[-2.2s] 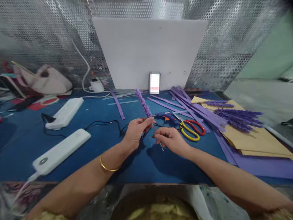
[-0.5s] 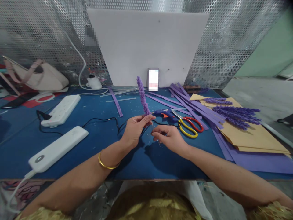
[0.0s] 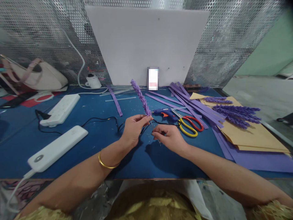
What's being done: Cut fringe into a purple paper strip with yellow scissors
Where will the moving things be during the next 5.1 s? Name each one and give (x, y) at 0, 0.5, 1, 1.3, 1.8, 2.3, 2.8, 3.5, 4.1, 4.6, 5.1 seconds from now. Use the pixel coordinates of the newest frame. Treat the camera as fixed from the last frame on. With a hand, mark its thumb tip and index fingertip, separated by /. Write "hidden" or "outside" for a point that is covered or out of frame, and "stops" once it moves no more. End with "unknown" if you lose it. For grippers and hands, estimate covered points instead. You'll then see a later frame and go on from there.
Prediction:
purple paper lavender stem: (145, 105) (142, 105) (138, 106) (139, 106) (139, 107) (138, 108) (135, 109) (137, 107) (137, 109) stops
left hand: (154, 116)/(152, 118) (152, 114)/(152, 115) (150, 111)/(150, 117) (150, 113)/(151, 117) (148, 110)/(150, 116) (148, 109)/(149, 116) (147, 107)/(147, 114) (144, 106)/(143, 109) (141, 105)/(137, 105) (138, 102)/(136, 103) (134, 99)/(133, 102)

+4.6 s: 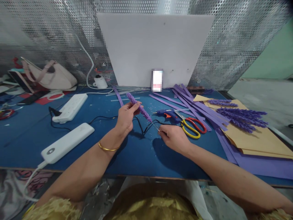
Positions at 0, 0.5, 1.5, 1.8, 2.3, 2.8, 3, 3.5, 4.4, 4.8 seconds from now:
left hand: (142, 102)/(140, 103) (139, 99)/(138, 102) (128, 95)/(129, 98) (133, 95)/(133, 100) (138, 98)/(136, 103) (143, 101)/(142, 103) (147, 106)/(144, 108) (151, 110)/(148, 115) (154, 110)/(156, 113) (152, 108)/(155, 114)
right hand: (160, 132)/(161, 136) (161, 132)/(161, 136) (163, 130)/(162, 132) (163, 128)/(160, 130) (162, 128)/(159, 131) (162, 128)/(159, 132) (162, 129)/(159, 132) (161, 129)/(158, 132) (158, 126)/(155, 130) (158, 126)/(155, 130)

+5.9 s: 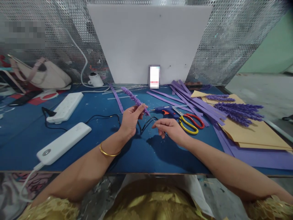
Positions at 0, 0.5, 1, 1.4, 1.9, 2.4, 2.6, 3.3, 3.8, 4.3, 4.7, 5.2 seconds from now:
purple paper lavender stem: (138, 102) (138, 104) (152, 110) (151, 111) (154, 114) (156, 112) (151, 108) (143, 101) (141, 101) (142, 101) (141, 105) (161, 91)
left hand: (147, 104)/(148, 108) (143, 102)/(145, 106) (156, 113)/(156, 119) (157, 116)/(155, 117) (158, 120)/(156, 120) (154, 111)/(156, 115) (151, 107)/(150, 108) (144, 103)/(149, 103) (149, 105)/(152, 109) (146, 103)/(149, 108) (142, 100)/(142, 106) (141, 100)/(142, 103)
right hand: (154, 126)/(153, 129) (154, 127)/(153, 130) (154, 122)/(156, 123) (155, 122)/(157, 125) (156, 123)/(157, 126) (158, 118)/(158, 122) (157, 117)/(154, 123) (155, 122)/(153, 127) (155, 123)/(154, 127) (154, 126)/(153, 129) (152, 129)/(152, 133) (163, 113)/(161, 118)

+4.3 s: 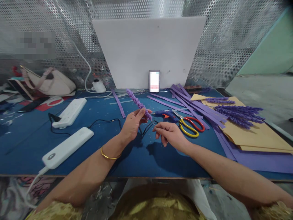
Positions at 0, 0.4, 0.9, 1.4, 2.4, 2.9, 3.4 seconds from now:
purple paper lavender stem: (141, 107) (141, 110) (156, 98) (221, 97) (213, 98) stops
blue hot glue gun: (166, 113) (166, 113) (166, 113) (166, 113) (107, 106) (104, 108) (101, 109)
left hand: (146, 108)/(150, 112) (142, 105)/(143, 110) (141, 105)/(142, 108) (146, 110)/(146, 112) (148, 125)/(146, 134) (139, 115)/(136, 127) (123, 105)/(124, 104)
right hand: (154, 130)/(154, 133) (152, 133)/(152, 137) (162, 117)/(161, 121) (194, 89)/(196, 90) (113, 109)/(115, 107) unknown

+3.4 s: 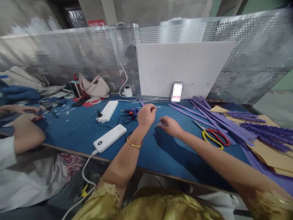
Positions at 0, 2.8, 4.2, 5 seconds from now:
purple paper strip: hidden hidden (174, 112) (170, 120)
left hand: (154, 110)/(155, 109) (199, 139)/(208, 130) (192, 121)/(188, 126) (189, 119)/(187, 123)
right hand: (158, 124)/(158, 119) (179, 143)/(175, 130) (195, 126)/(196, 130) (200, 119)/(199, 123)

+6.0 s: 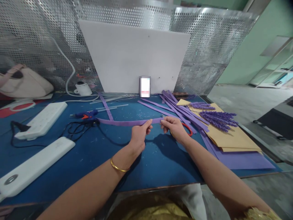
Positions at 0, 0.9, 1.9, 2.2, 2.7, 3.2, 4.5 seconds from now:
purple paper strip: (131, 123) (131, 121) (127, 123) (126, 123) (119, 138) (121, 143) (123, 139)
left hand: (153, 119)/(151, 126) (157, 124)/(157, 126) (155, 124)/(158, 125) (151, 121)/(155, 119) (153, 123)/(152, 128) (154, 129)/(152, 134) (151, 127)/(151, 133)

